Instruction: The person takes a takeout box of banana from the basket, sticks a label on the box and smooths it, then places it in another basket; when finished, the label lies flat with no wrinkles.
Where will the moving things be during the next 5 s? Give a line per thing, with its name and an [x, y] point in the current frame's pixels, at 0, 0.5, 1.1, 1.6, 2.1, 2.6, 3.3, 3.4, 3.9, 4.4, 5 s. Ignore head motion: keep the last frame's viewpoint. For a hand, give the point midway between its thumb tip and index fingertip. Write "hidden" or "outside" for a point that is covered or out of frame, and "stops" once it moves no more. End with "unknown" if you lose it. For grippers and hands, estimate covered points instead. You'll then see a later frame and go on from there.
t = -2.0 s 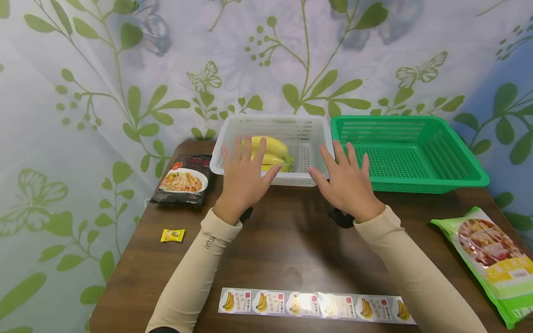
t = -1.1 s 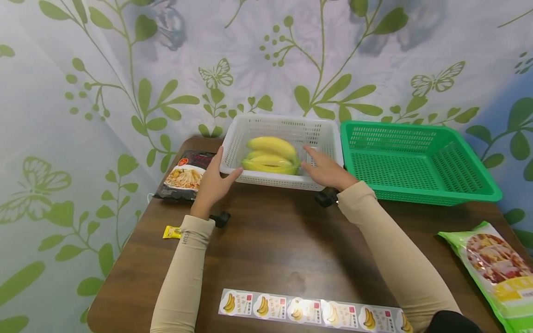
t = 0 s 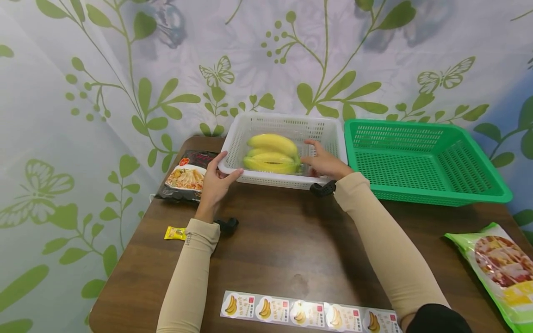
clear plastic box of bananas: [275, 154] [274, 153] [276, 153] [275, 153] [273, 150] [272, 143] [275, 146] [277, 149] [285, 166] [293, 185] [300, 213]
right hand: [307, 149] [307, 148] [308, 147] [308, 148] [308, 147] [310, 140] [322, 141] [325, 144] [342, 164] [355, 185] [359, 217]

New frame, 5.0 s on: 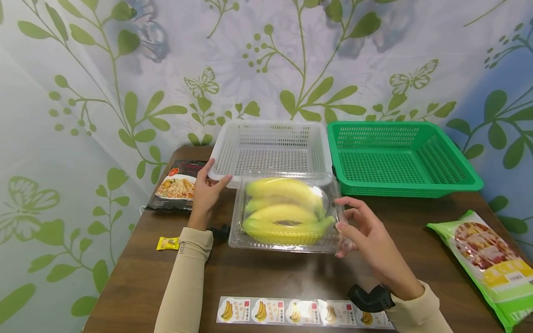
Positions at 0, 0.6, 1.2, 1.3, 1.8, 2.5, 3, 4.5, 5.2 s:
clear plastic box of bananas: [286, 212] [295, 224] [298, 226] stops
left hand: [224, 167] [224, 167] [224, 167] [224, 167] [223, 168] [208, 190] [231, 295] [236, 313] [235, 314]
right hand: [341, 212] [344, 227] [345, 229] [344, 230] stops

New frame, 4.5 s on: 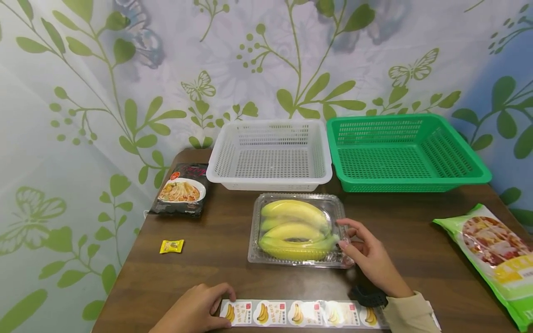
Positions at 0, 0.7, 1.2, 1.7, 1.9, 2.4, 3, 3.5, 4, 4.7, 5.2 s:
banana label sticker: [237, 313] [239, 311] [234, 316] [235, 309] [232, 305] [225, 281] [255, 251] [281, 239] [299, 234] [305, 226] [300, 226]
left hand: [237, 316] [236, 317] [233, 310] [231, 301] [226, 300] [218, 284] [247, 249] [274, 236] [294, 230] [299, 223] [297, 223]

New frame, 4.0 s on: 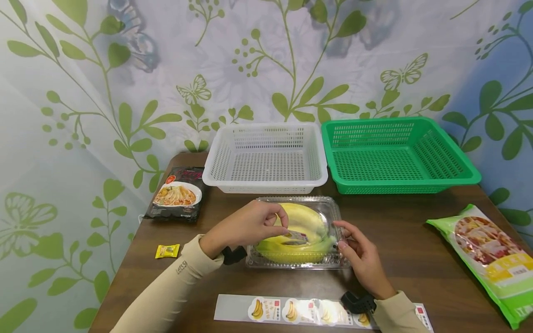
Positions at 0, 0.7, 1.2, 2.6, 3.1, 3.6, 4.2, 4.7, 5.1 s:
left hand: [290, 232] [296, 225] [294, 225] [296, 222] [297, 220] [287, 211] [251, 220] [254, 226] [259, 230]

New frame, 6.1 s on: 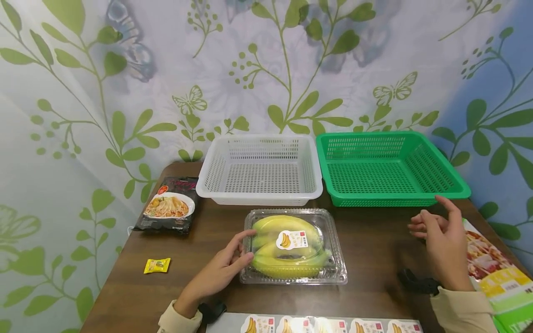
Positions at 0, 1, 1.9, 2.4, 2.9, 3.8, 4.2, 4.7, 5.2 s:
clear plastic box of bananas: [292, 245] [294, 245] [299, 243] [305, 245] [325, 205] [355, 165] [365, 160] [377, 162] [380, 162]
banana label sticker: [291, 240] [294, 238] [296, 236] [303, 235] [323, 197] [357, 155] [368, 150] [381, 152] [384, 152]
left hand: [257, 244] [262, 248] [260, 245] [264, 240] [282, 203] [322, 158] [338, 152] [356, 152] [361, 152]
right hand: [434, 203] [468, 188] [460, 192] stops

